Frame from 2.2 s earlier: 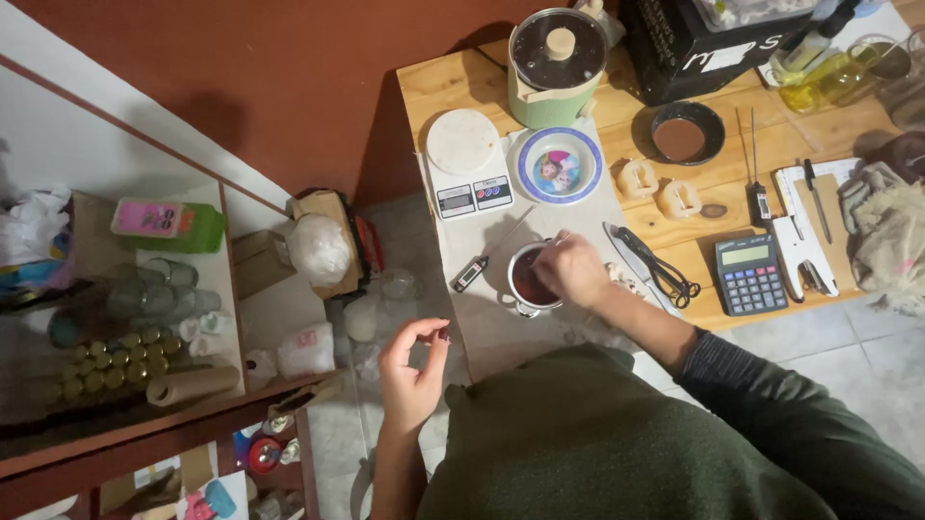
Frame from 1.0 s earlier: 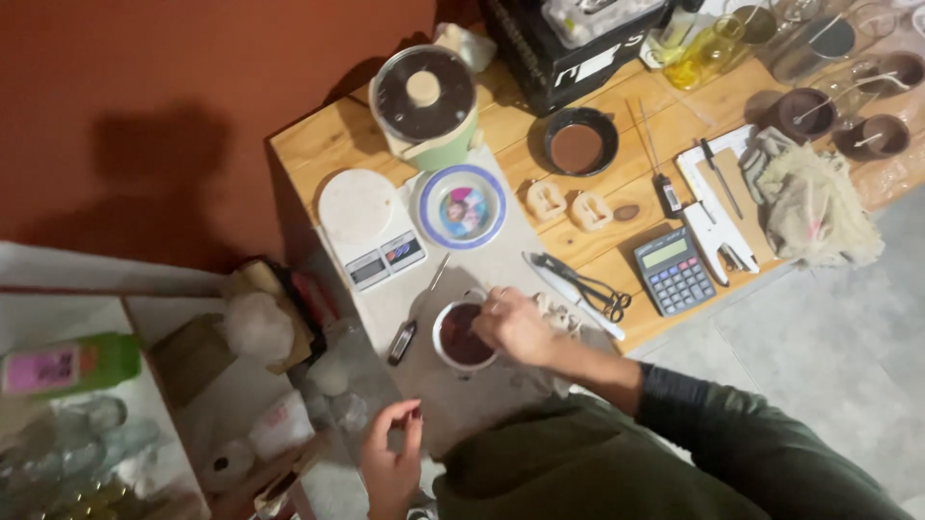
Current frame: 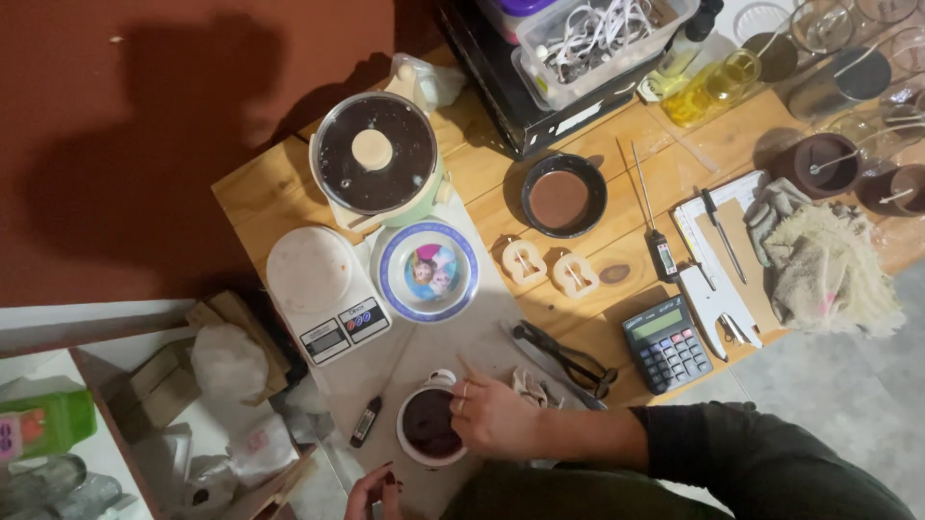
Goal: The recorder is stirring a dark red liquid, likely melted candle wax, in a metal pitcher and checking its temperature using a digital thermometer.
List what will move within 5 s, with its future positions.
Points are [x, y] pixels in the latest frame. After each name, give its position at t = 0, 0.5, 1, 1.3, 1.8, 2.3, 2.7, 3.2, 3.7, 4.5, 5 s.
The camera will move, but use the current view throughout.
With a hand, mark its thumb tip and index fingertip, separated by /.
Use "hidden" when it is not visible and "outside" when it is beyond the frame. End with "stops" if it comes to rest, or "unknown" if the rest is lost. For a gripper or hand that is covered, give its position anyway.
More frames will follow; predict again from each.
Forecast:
wooden stir stick: [465, 367] [470, 370] [467, 366] [458, 378] [454, 383] [458, 384] [454, 395] [439, 389] [431, 403] [455, 385] [459, 379]
left hand: [386, 459]/[396, 456] [373, 465]/[371, 457] [332, 491]/[328, 477] [328, 519]/[323, 507] outside/[314, 519] outside stops
right hand: [471, 443]/[470, 428] [460, 442]/[466, 433] [459, 422]/[454, 419] [461, 405]/[465, 402] [465, 407]/[474, 407] [474, 411]/[480, 409] [462, 441]/[462, 438] [452, 443]/[456, 440] [442, 453]/[443, 450] [470, 406]/[478, 407] [476, 403]/[484, 402]

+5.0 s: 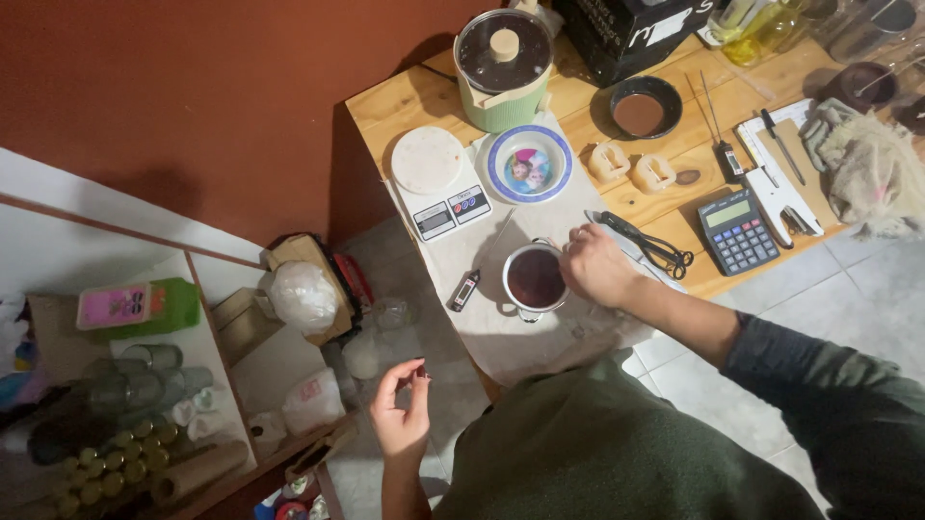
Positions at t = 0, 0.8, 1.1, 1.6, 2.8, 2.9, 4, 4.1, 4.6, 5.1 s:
blue-rimmed cartoon bowl: [529, 165] [529, 165] [529, 165] [529, 165] [529, 165] [529, 165] [534, 164] [534, 166] [506, 188] [439, 271]
wooden stir stick: [554, 250] [552, 250] [551, 250] [551, 251] [544, 248] [540, 250] [570, 280] [573, 283] [575, 272] [572, 262]
left hand: [424, 375]/[421, 362] [426, 372]/[422, 360] [425, 373]/[422, 361] [424, 374]/[420, 361] [425, 371]/[422, 361] [427, 372]/[423, 361] [507, 204]/[511, 206] [515, 197]/[516, 199] [470, 225]/[470, 221] [420, 321]/[422, 313]
right hand: [568, 272]/[576, 269] [531, 285]/[537, 282] [568, 269]/[575, 266] [571, 276]/[577, 271] [555, 264]/[563, 262] [544, 272]/[551, 272] [590, 287]/[595, 286] [589, 290]/[590, 284] [589, 267]/[598, 272] [616, 253]/[613, 256]

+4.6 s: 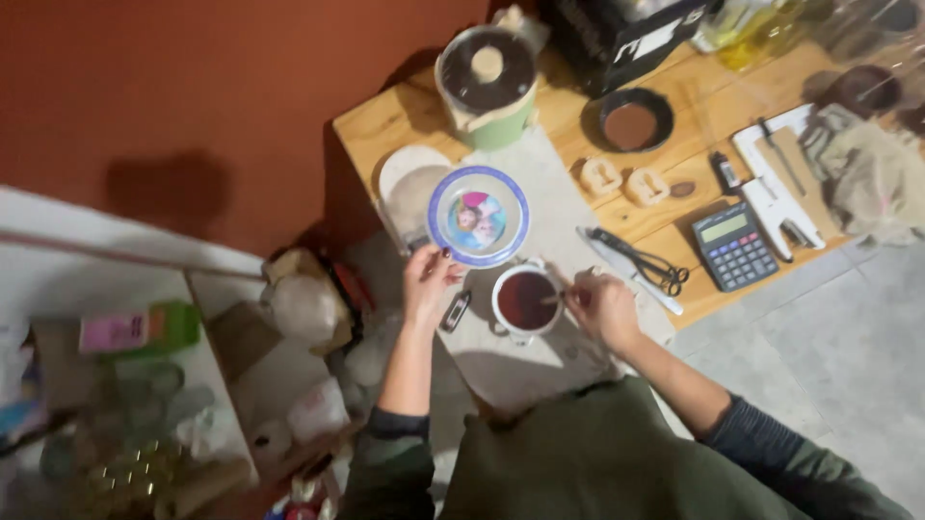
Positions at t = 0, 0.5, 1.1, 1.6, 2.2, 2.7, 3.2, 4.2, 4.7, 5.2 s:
blue-rimmed cartoon bowl: [478, 217] [404, 318] [427, 326] [415, 332] [416, 334] [417, 336] [401, 330] [433, 326] [429, 326] [416, 323]
wooden stir stick: [554, 299] [551, 288] [471, 310] [540, 286] [512, 321] [526, 304] [545, 303] [498, 299] [552, 299] [531, 301]
left hand: [447, 254]/[446, 249] [398, 358]/[400, 349] [422, 360]/[426, 352] [415, 366]/[420, 357] [415, 374]/[420, 367] [417, 376]/[423, 369] [402, 370]/[405, 361] [423, 366]/[429, 359] [420, 369]/[425, 360] [408, 366]/[411, 357]
right hand: [567, 293]/[577, 297] [594, 278]/[592, 280] [508, 316]/[509, 316] [585, 286]/[583, 296] [522, 323]/[522, 321] [533, 306]/[537, 306] [583, 300]/[583, 304] [551, 298]/[545, 302] [595, 296]/[594, 299] [566, 299]/[566, 307]

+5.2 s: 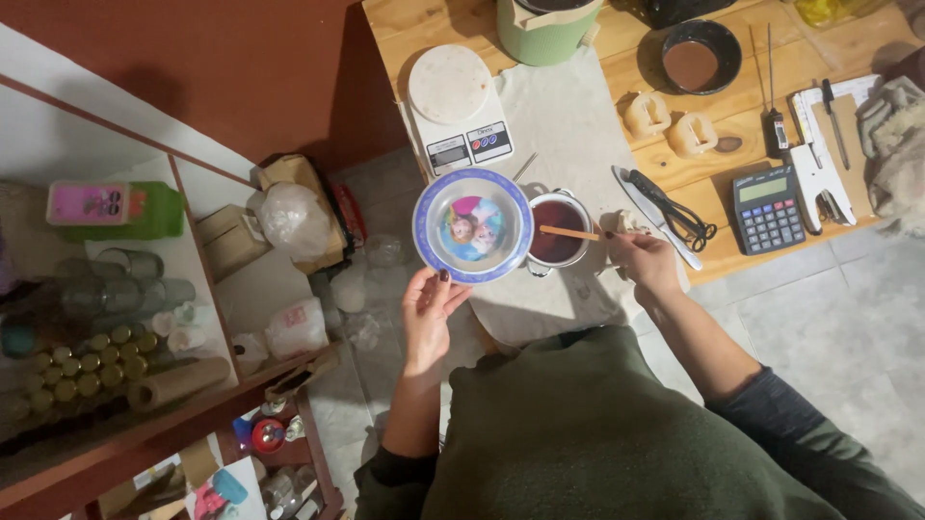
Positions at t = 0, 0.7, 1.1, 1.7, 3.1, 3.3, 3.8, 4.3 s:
blue-rimmed cartoon bowl: [473, 225] [501, 225] [491, 229] [500, 190] [573, 120] stops
wooden stir stick: [574, 234] [542, 237] [566, 215] [576, 230] [586, 199] [582, 200] [573, 202] [564, 204]
left hand: [443, 275]/[447, 268] [465, 273]/[470, 268] [459, 279]/[464, 273] [466, 231]/[468, 227] [436, 283]/[436, 273] [426, 317]/[428, 302] [417, 324]/[421, 308] [414, 325]/[420, 311]
right hand: [612, 236]/[609, 245] [567, 243]/[573, 245] [628, 221]/[620, 220] [593, 233]/[599, 239] [581, 226]/[589, 227] [556, 243]/[563, 241] [561, 233]/[569, 235] [571, 231]/[578, 228]

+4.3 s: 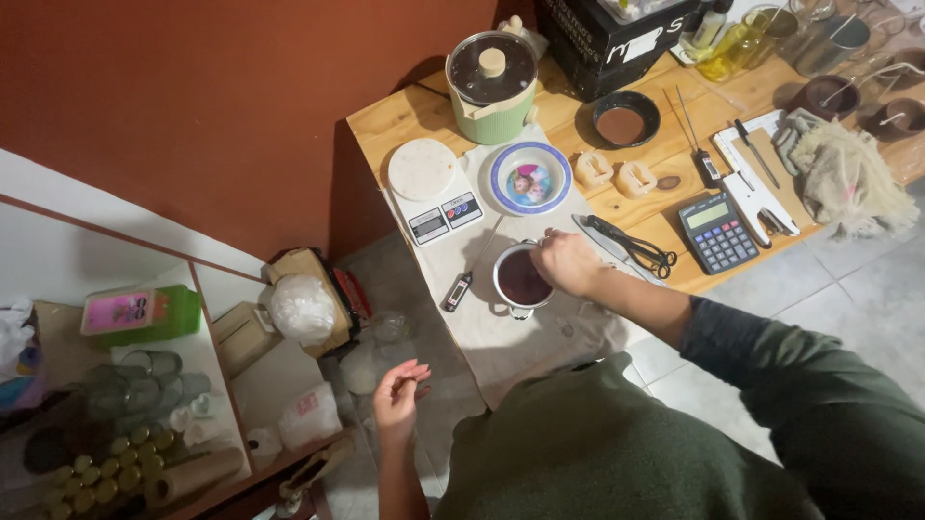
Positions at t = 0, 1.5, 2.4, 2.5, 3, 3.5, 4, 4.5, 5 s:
blue-rimmed cartoon bowl: [529, 179] [529, 179] [529, 179] [529, 179] [542, 182] [526, 183] [490, 265] [498, 356] [500, 346]
wooden stir stick: [532, 244] hidden hidden hidden [560, 240] hidden hidden hidden hidden
left hand: [410, 377]/[414, 362] [410, 376]/[412, 364] [424, 354]/[428, 341] [440, 303]/[445, 292] [525, 213]/[529, 213] [490, 216]/[490, 210] [433, 331]/[440, 323] [441, 446]/[450, 429] [444, 440]/[451, 426]
right hand: [542, 267]/[548, 264] [539, 293]/[539, 291] [533, 271]/[538, 271] [536, 285]/[534, 283] [555, 281]/[562, 281] [560, 295]/[563, 292] [566, 304]/[556, 288] [544, 315]/[538, 304] [543, 281]/[538, 272]

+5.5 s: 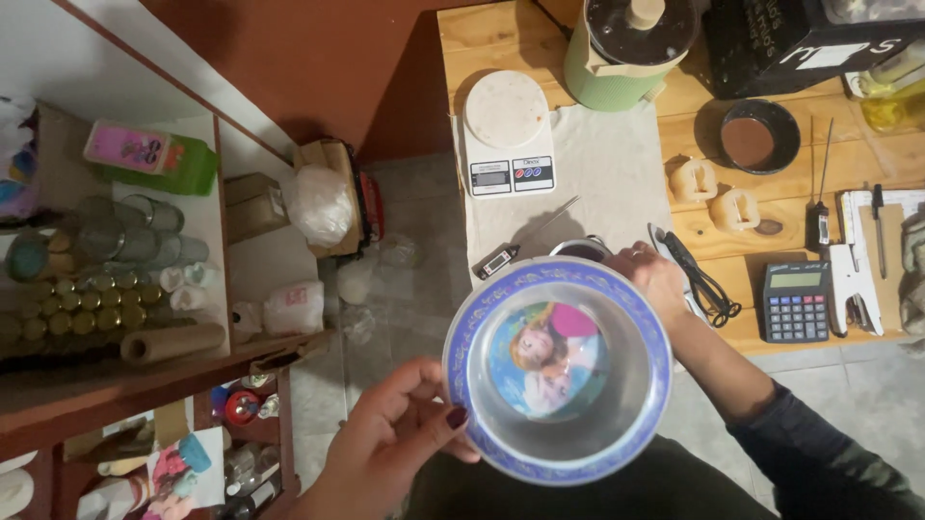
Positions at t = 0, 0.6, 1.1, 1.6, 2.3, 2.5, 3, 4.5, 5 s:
blue-rimmed cartoon bowl: [556, 370] [505, 306] [487, 300] [486, 292] [501, 271] [519, 268] [526, 273] [538, 226] [623, 160]
wooden stir stick: hidden hidden [609, 265] [612, 270] [645, 258] [592, 265] [566, 283] hidden [579, 278]
left hand: [456, 411]/[466, 391] [455, 352]/[461, 337] [448, 342]/[452, 332] [451, 333]/[453, 325] [466, 309]/[467, 298] [481, 305]/[482, 293] [487, 308]/[489, 298] [488, 262]/[488, 259] [568, 190]/[566, 185]
right hand: [605, 287]/[606, 272] [604, 268]/[602, 262] [615, 270]/[616, 270] [611, 275]/[614, 272] [707, 271]/[702, 270] [654, 281]/[653, 277] [597, 299]/[599, 293] [594, 279]/[593, 272] [581, 289]/[581, 280]

